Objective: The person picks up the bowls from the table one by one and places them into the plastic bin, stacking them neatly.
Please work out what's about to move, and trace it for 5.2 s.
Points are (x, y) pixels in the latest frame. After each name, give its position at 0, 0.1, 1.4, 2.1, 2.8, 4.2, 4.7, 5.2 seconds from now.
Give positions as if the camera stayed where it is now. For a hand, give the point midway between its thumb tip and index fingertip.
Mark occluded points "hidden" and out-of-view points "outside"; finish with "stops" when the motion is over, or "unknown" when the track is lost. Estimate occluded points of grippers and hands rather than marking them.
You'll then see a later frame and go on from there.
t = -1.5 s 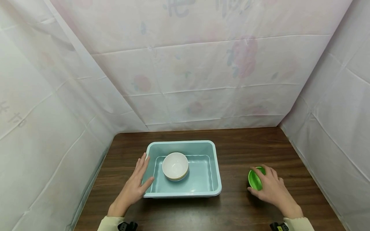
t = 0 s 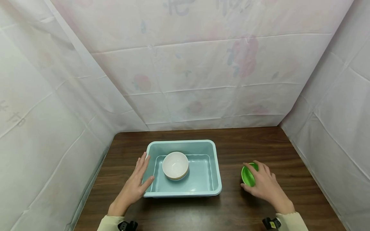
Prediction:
green bowl: (253, 175) (252, 175) (246, 166) (243, 162) (243, 160) (238, 156) (237, 154) (235, 153)
right hand: (239, 174) (238, 174) (232, 165) (229, 162) (228, 160) (223, 156) (221, 155) (220, 154)

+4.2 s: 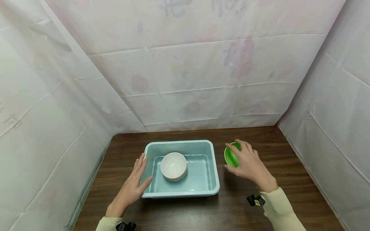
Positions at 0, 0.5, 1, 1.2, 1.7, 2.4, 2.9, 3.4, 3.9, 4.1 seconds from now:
green bowl: (236, 155) (234, 154) (233, 153) (232, 152) (231, 152) (229, 152) stops
right hand: (221, 156) (219, 155) (218, 154) (217, 154) (216, 154) (214, 153) stops

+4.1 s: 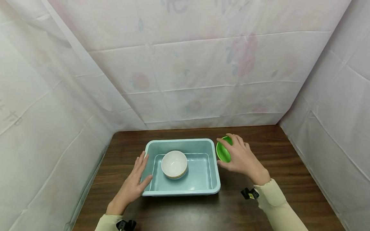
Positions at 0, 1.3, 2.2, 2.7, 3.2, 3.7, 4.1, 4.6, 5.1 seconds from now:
green bowl: (228, 150) hidden (226, 148) (225, 148) (224, 148) (223, 148) (222, 148) stops

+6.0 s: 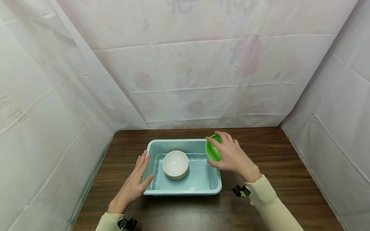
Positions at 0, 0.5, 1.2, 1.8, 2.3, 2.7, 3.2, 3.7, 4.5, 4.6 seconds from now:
green bowl: (218, 148) (215, 147) (206, 148) (199, 152) (192, 156) (186, 156) (182, 156) (177, 158) (173, 161) (172, 161)
right hand: (202, 150) (198, 150) (190, 152) (182, 158) (175, 164) (170, 164) (165, 166) (162, 168) (156, 171) (156, 171)

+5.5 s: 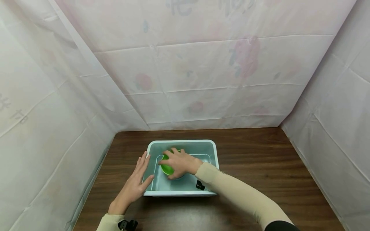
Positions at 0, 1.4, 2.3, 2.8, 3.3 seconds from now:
right hand: (157, 172) (159, 173) (159, 172) (159, 169) (166, 162)

